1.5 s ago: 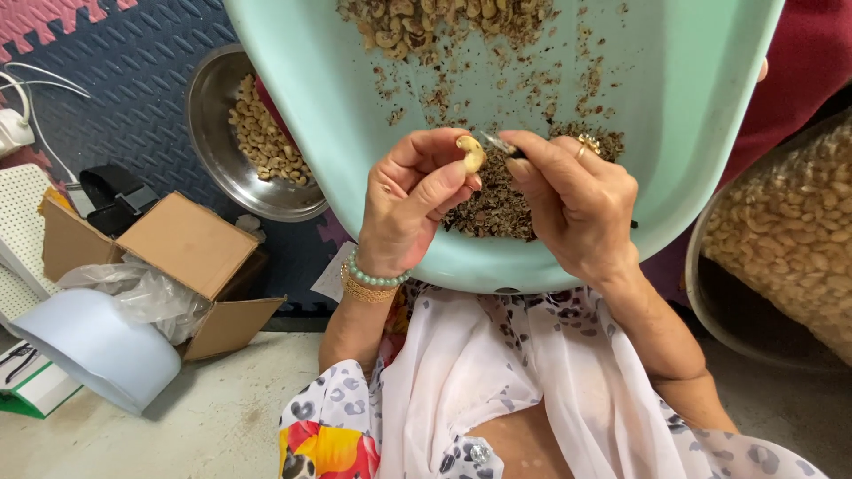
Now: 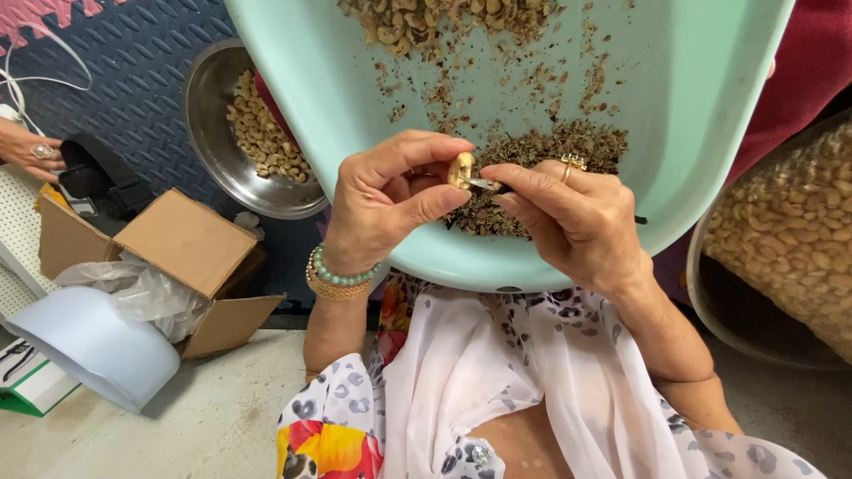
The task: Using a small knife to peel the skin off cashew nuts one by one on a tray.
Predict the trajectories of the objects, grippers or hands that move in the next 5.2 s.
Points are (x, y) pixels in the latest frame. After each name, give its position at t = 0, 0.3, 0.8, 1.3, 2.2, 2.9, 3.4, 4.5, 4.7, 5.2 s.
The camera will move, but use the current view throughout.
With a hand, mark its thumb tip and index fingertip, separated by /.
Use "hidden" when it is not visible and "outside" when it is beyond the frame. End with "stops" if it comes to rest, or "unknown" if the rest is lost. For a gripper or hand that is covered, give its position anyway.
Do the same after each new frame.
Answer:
left hand: (461, 197)/(458, 147) (458, 196)/(458, 151) (456, 199)/(460, 153) (445, 187)/(454, 144) (445, 187)/(456, 144) (450, 205)/(460, 158) (452, 199)/(459, 151) (460, 203)/(464, 151) stops
right hand: (508, 194)/(492, 173) (508, 189)/(491, 171) (503, 186)/(486, 170) (515, 179)/(496, 161) (515, 181)/(498, 161) (514, 193)/(489, 189) (513, 184)/(494, 168) stops

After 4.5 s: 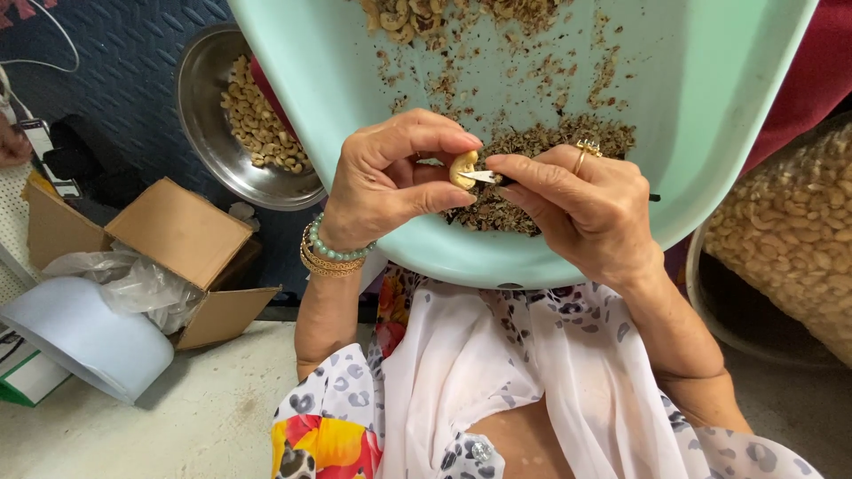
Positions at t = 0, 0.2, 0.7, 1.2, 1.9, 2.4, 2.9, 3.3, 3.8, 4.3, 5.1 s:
small black-handled knife: (505, 180) (504, 178) (504, 181) (514, 173) (512, 169) (513, 178) (517, 171) (503, 180) (509, 164) (523, 144) (564, 153)
cashew nut: (462, 169) (464, 174) (464, 170) (464, 168) (464, 167) (466, 173) (463, 163) (469, 157) (467, 157) (474, 164) (241, 173)
left hand: (464, 196)/(468, 142) (462, 199)/(469, 147) (464, 200)/(469, 146) (463, 197)/(470, 141) (459, 190)/(468, 139) (469, 203)/(474, 143) (461, 190)/(468, 134) (475, 191)/(468, 139) (472, 187)/(467, 136) (479, 195)/(468, 141) (251, 170)/(232, 174)
right hand: (514, 180)/(497, 160) (512, 180)/(496, 159) (512, 182)/(495, 163) (525, 182)/(510, 155) (523, 175)/(509, 157) (521, 183)/(500, 173) (517, 177)/(504, 158) (512, 183)/(498, 162) (517, 170)/(505, 146) (492, 165)/(491, 139) (548, 144)/(531, 139)

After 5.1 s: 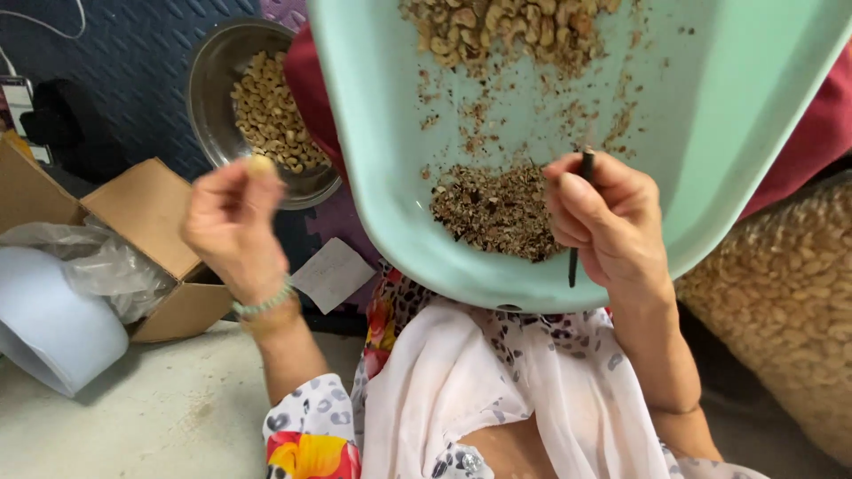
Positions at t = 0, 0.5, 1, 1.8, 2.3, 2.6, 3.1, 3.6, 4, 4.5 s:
small black-handled knife: (582, 193) (599, 172) (591, 174) (584, 153) (599, 112) (593, 127) (592, 142) (558, 137) (537, 149) (533, 150)
cashew nut: hidden hidden hidden (510, 128) (524, 128) (527, 128) (526, 129) (498, 114) stops
left hand: (274, 165)/(251, 166) (299, 89)/(286, 70) outside (490, 129)/(510, 95) (518, 154)/(539, 108) (516, 156)/(529, 125) (517, 154)/(534, 126) (492, 139)/(513, 99) (494, 137)/(514, 94) (495, 137)/(507, 92)
right hand: (569, 182)/(553, 176) (589, 168)/(573, 157) (578, 175)/(563, 161) (530, 152)/(543, 107) (548, 134)/(555, 125) (541, 142)/(555, 111) (538, 142)/(548, 108) (553, 143)/(550, 104) (540, 150)/(536, 121) (536, 155)/(531, 126)

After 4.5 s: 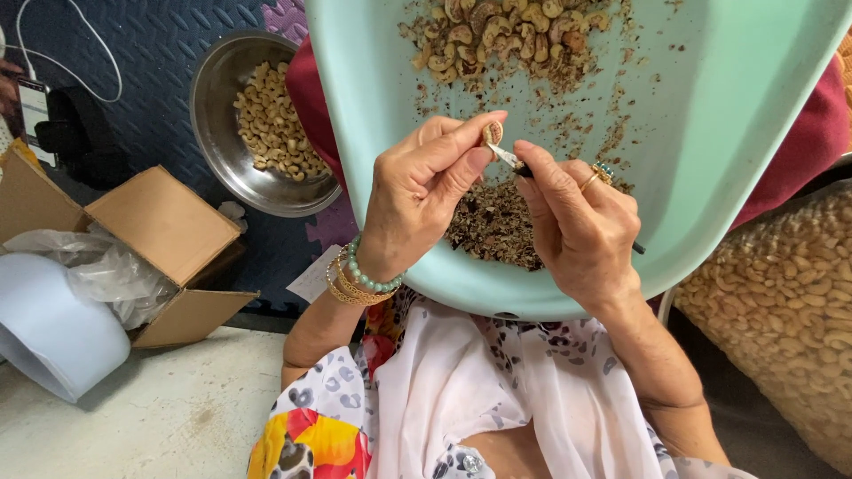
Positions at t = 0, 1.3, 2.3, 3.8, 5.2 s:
small black-handled knife: (526, 170) (528, 174) (513, 172) (510, 181) (555, 158)
cashew nut: (491, 134) (488, 151) (479, 153) (481, 158) (499, 177)
left hand: (491, 157)/(502, 116) (489, 174)/(494, 137) (477, 174)/(483, 148) (471, 187)/(481, 164) (494, 192)/(498, 170)
right hand: (528, 175)/(524, 148) (531, 179)/(532, 150) (526, 172)/(514, 150) (522, 177)/(517, 156) (543, 168)/(543, 140)

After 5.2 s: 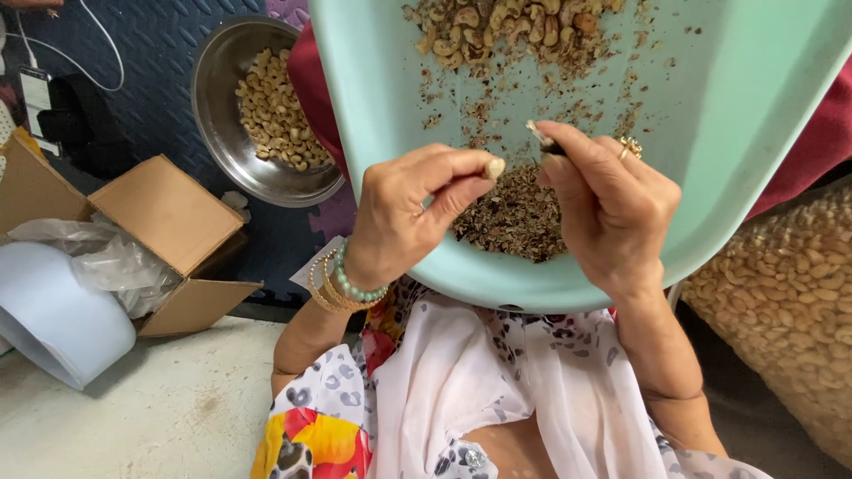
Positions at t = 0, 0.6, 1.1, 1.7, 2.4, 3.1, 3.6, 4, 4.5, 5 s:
small black-handled knife: (552, 148) (553, 158) (523, 149) (549, 157) (559, 168) (553, 167) (553, 164) (556, 162) (572, 142) (584, 127)
cashew nut: (494, 168) (277, 149) (255, 178) hidden hidden hidden hidden hidden hidden hidden
left hand: (490, 184)/(494, 161) (289, 163)/(304, 153) (264, 194)/(272, 175) (301, 151)/(275, 128) outside outside outside outside outside (506, 32)/(512, 11)
right hand: (540, 158)/(540, 129) (549, 168)/(544, 141) (526, 161)/(521, 135) (551, 172)/(544, 149) (558, 183)/(551, 154) (551, 184)/(547, 155) (552, 180)/(546, 153) (553, 180)/(548, 151) (566, 160)/(564, 125) (568, 148)/(574, 109)

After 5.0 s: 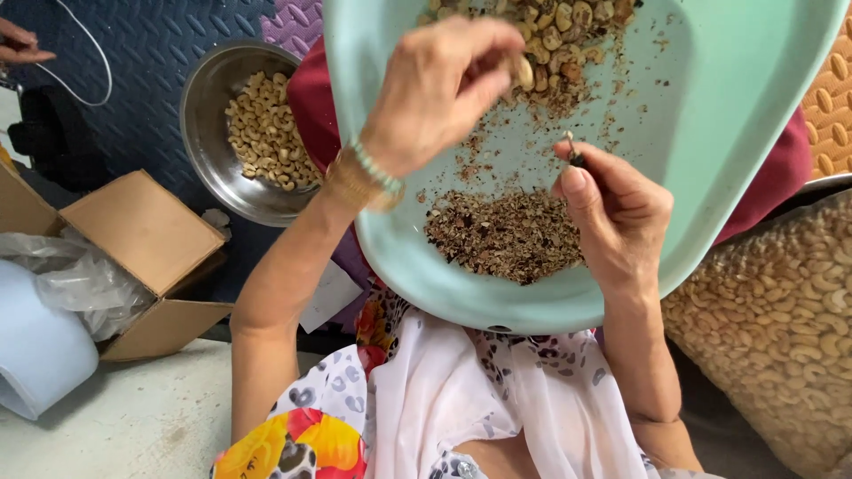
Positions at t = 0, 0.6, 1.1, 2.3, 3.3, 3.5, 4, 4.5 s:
small black-handled knife: (576, 160) (594, 168) (560, 199) (547, 205) (555, 196) (550, 201) stops
cashew nut: (520, 71) (541, 174) (522, 166) (523, 181) (518, 184) (516, 192) (525, 185) (520, 176)
left hand: (510, 72)/(517, 55) (521, 195)/(539, 155) (496, 178)/(522, 143) (505, 204)/(525, 161) (500, 207)/(520, 165) (498, 211)/(519, 169) (509, 207)/(532, 165) (513, 208)/(524, 156)
right hand: (562, 178)/(568, 143) (566, 181)/(566, 150) (554, 209)/(548, 186) (546, 213)/(540, 187) (552, 207)/(555, 185) (550, 211)/(548, 190) (555, 210)/(539, 197) (546, 212)/(548, 190)

